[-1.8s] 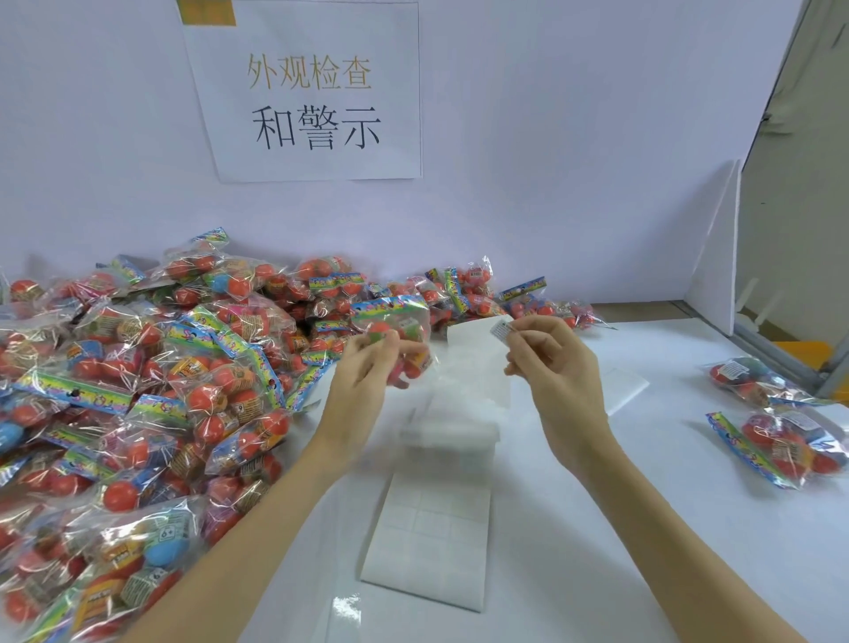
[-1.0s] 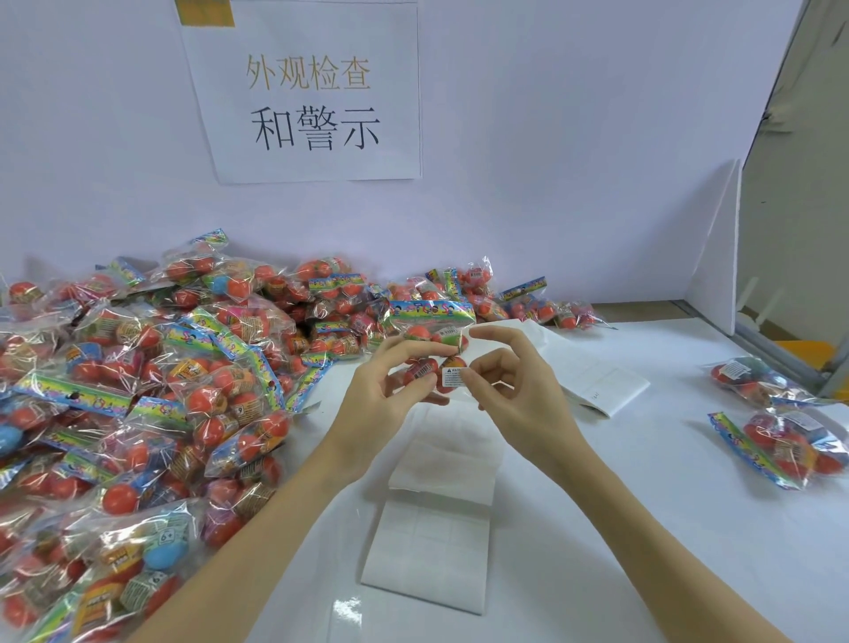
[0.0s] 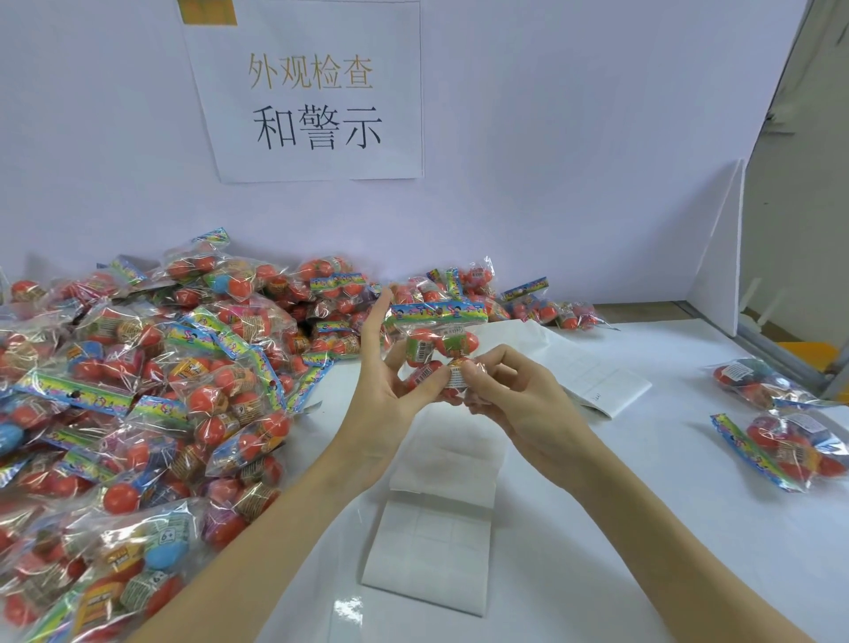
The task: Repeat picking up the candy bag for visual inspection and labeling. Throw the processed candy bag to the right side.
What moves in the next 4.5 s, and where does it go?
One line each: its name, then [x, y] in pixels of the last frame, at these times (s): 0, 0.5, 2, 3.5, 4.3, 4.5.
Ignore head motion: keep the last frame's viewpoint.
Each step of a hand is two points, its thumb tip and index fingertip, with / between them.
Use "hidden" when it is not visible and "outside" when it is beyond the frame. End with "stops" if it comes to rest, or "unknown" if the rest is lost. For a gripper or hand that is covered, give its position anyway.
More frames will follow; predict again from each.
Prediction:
clear bag of red candy eggs: hidden hidden hidden [482, 357] [450, 388] [441, 400]
left hand: [447, 370]/[393, 289] [407, 345]/[409, 353] [350, 376]/[328, 341] [463, 364]/[449, 339] [417, 352]/[418, 363] [431, 351]/[408, 378]
right hand: [467, 365]/[467, 380] [469, 363]/[465, 378] [548, 314]/[513, 311] [485, 339]/[454, 347] [469, 359]/[456, 370] [464, 366]/[447, 376]

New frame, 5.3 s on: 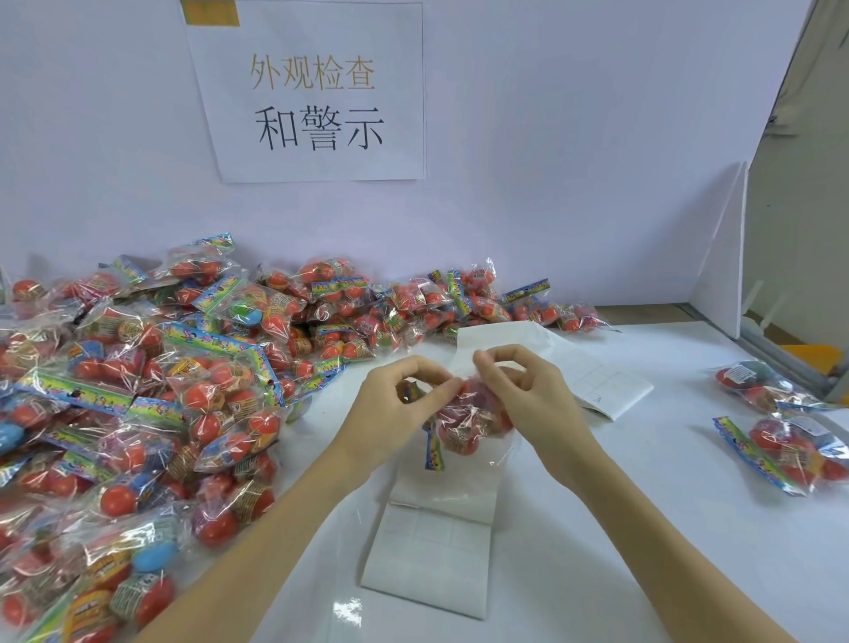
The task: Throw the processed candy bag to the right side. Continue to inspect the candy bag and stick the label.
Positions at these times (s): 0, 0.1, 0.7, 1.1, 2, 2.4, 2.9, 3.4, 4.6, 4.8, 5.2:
clear bag of red candy eggs: [460, 416] [459, 401] [456, 396] [469, 397] [453, 394] [461, 402] [463, 384] [449, 368] [415, 374] [416, 371] [429, 369]
left hand: [455, 380]/[453, 383] [438, 369]/[436, 375] [431, 358]/[431, 358] [434, 358]/[434, 362] [431, 363]/[427, 364] [433, 362]/[436, 364] [415, 361]/[417, 361] [432, 358]/[422, 374] [443, 411]/[442, 394] [444, 406]/[443, 396] [449, 401]/[446, 399]
right hand: [480, 349]/[473, 363] [493, 342]/[473, 351] [483, 349]/[458, 353] [494, 338]/[474, 350] [468, 367]/[464, 369] [474, 363]/[464, 365] [494, 352]/[480, 370] [483, 355]/[472, 350] [472, 386]/[457, 384] [472, 385]/[457, 376] [457, 394]/[464, 381]

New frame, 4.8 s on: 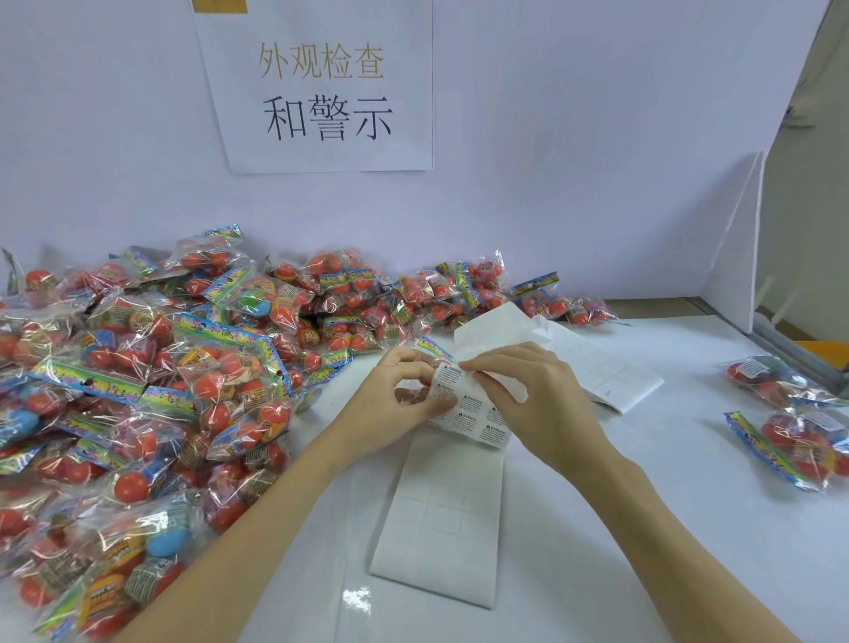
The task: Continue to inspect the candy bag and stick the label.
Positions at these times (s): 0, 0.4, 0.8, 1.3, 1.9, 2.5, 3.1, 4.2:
clear bag of red candy eggs: [424, 363] [437, 361] [433, 357] [428, 352] [399, 321] [432, 335] [436, 341] [424, 344]
white strip of label sheets: [451, 471] [452, 473] [453, 472] [452, 475] [456, 487] stops
small white warning sticker: hidden hidden hidden hidden [491, 340] [484, 349] [492, 342] [457, 370]
left hand: [452, 398]/[451, 388] [458, 393]/[454, 391] [457, 387]/[453, 388] [441, 380]/[451, 384] [400, 337]/[407, 308] [433, 340]/[443, 321] [455, 354]/[440, 332] [445, 349]/[435, 334]
right hand: [480, 377]/[465, 368] [466, 385]/[472, 373] [471, 380]/[463, 370] [473, 376]/[466, 370] [504, 343]/[498, 340] [495, 346]/[495, 320] [498, 342]/[490, 321] [471, 366]/[474, 335]

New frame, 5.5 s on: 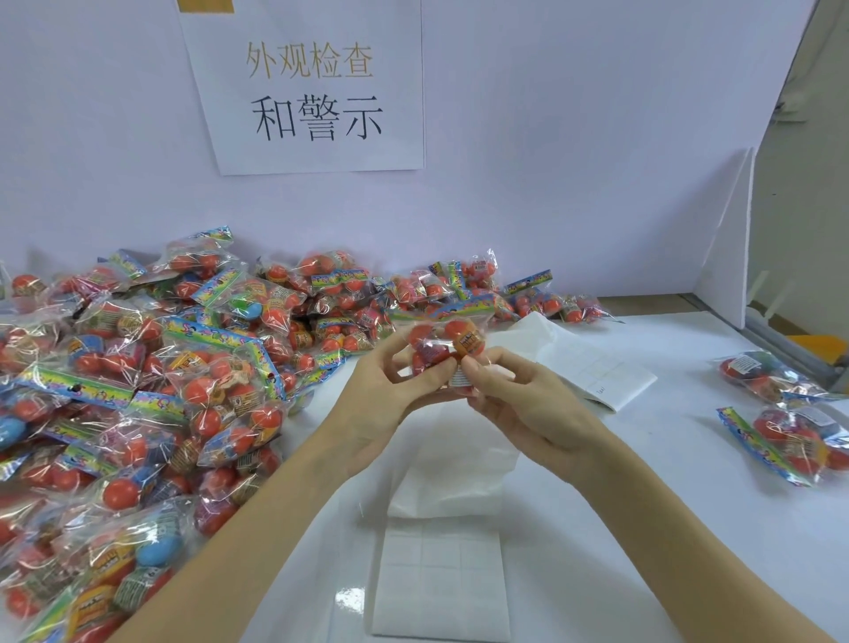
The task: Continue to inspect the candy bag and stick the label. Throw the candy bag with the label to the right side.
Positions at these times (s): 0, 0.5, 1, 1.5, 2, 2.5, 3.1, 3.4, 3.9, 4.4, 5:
clear bag of red and orange candy eggs: hidden hidden hidden [407, 339] [448, 356] [472, 369] [453, 373] [454, 396] [445, 395] [434, 381] [428, 385]
left hand: [454, 362]/[453, 332] [393, 346]/[388, 341] [349, 374]/[331, 359] [372, 320]/[383, 325] [457, 360]/[423, 312] [427, 346]/[439, 344] [429, 355]/[436, 360] [442, 354]/[447, 359] [433, 349]/[435, 365] [410, 328]/[426, 344] [410, 330]/[399, 377]

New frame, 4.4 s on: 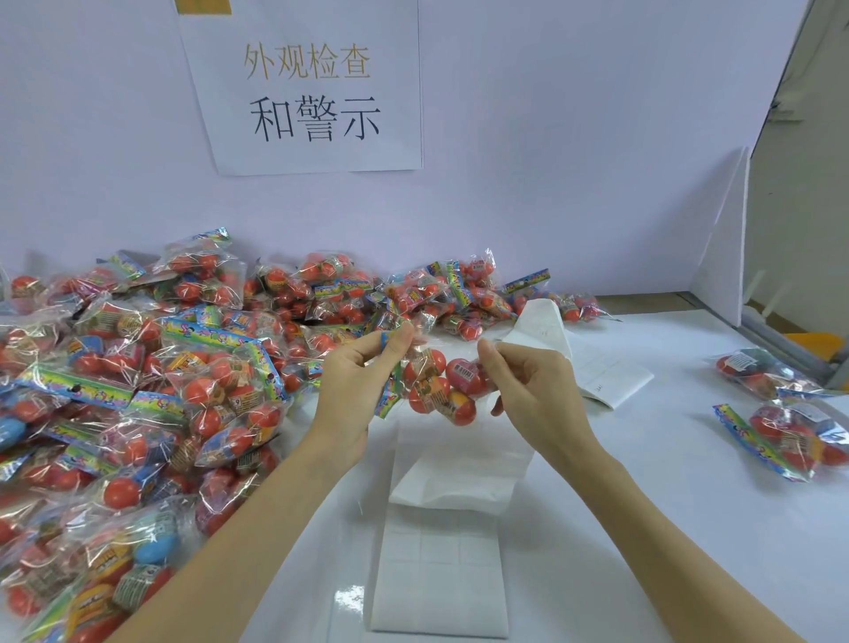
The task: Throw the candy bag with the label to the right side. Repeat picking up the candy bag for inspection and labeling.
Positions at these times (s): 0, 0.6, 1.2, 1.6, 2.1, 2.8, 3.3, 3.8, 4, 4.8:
clear bag of red and orange candy eggs: [432, 379] [426, 383] [419, 375] [418, 348] [392, 340] [385, 335] [393, 333] [390, 333] stops
white strip of label sheets: [448, 491] [448, 491] [448, 491] [448, 491] [441, 468] [433, 461] [432, 459] [433, 462] [432, 463] [425, 462]
left hand: [408, 326]/[424, 343] [408, 329]/[397, 375] [393, 320]/[386, 360] [420, 355]/[415, 306] [406, 354]/[431, 364] [420, 349]/[408, 380] [436, 377]/[408, 390] [420, 358]/[424, 376] stops
right hand: [482, 340]/[480, 384] [467, 363]/[450, 385] [453, 387]/[448, 373] [438, 381]/[467, 335] [447, 438]/[457, 374] [459, 381]/[458, 365] [471, 374]/[464, 379] [473, 369]/[462, 361] [475, 370]/[459, 352] [464, 378]/[455, 361]

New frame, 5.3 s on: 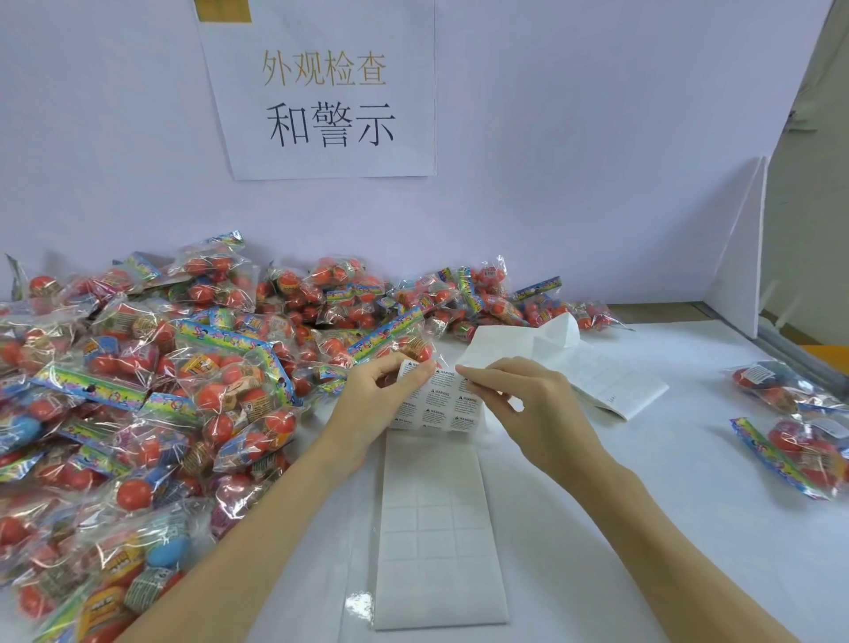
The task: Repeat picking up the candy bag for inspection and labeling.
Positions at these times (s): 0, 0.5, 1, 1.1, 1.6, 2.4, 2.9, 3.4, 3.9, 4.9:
clear bag of red and orange candy eggs: [395, 339] [390, 340] [374, 329] [374, 320] [442, 334] [439, 333] [442, 334] [491, 312] hidden hidden
small white warning sticker: hidden hidden [495, 345] [491, 347] [465, 372] [470, 369] [460, 372] hidden hidden hidden
left hand: [432, 363]/[431, 383] [431, 357]/[425, 383] [383, 321]/[414, 335] [393, 339]/[408, 311] [451, 368]/[454, 313] [466, 366]/[454, 318] [454, 359]/[433, 287] [399, 325]/[391, 303] [363, 361]/[368, 354] [436, 352]/[423, 373]
right hand: [481, 387]/[463, 367] [470, 379]/[466, 375] [503, 346]/[496, 335] [503, 349]/[487, 336] [469, 366]/[477, 331] [470, 371]/[482, 332] [470, 367]/[468, 379] [514, 332]/[495, 338] [514, 339]/[474, 329] [511, 339]/[476, 339]

